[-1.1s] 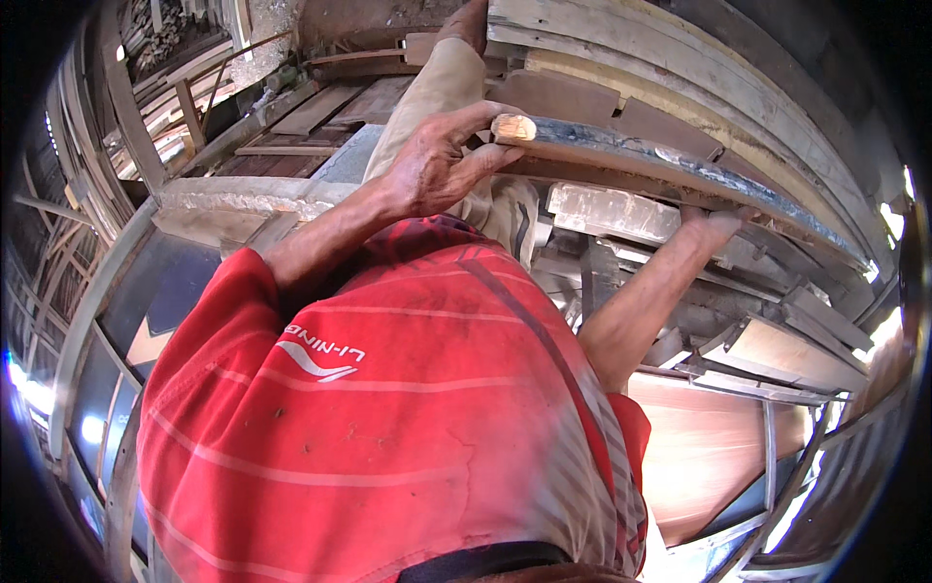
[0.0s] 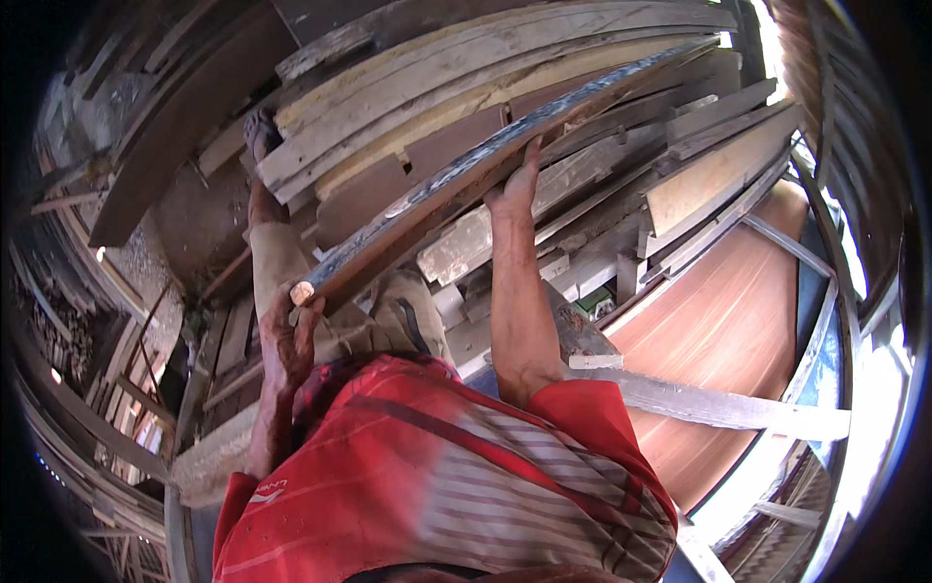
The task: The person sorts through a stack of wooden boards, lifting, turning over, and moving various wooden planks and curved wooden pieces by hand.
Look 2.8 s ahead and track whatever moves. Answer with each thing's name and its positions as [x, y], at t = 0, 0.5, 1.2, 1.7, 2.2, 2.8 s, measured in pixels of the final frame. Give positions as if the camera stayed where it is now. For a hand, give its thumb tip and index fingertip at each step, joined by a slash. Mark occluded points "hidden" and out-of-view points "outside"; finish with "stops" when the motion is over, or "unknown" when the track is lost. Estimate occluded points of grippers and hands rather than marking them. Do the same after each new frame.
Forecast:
long brown wooden plank with blue-painted edge: [488, 163] [507, 133] [525, 108] [517, 131] [480, 136] [416, 164]
left hand: [317, 301]/[309, 285] [280, 304]/[279, 272] [287, 276]/[281, 253] [284, 325]/[278, 298] [266, 313]/[254, 288] [222, 330]/[215, 308]
right hand: [545, 137]/[515, 122] [538, 126]/[513, 119] [563, 115]/[531, 101] [549, 131]/[532, 131] [515, 129]/[497, 142] [554, 106]/[534, 95]

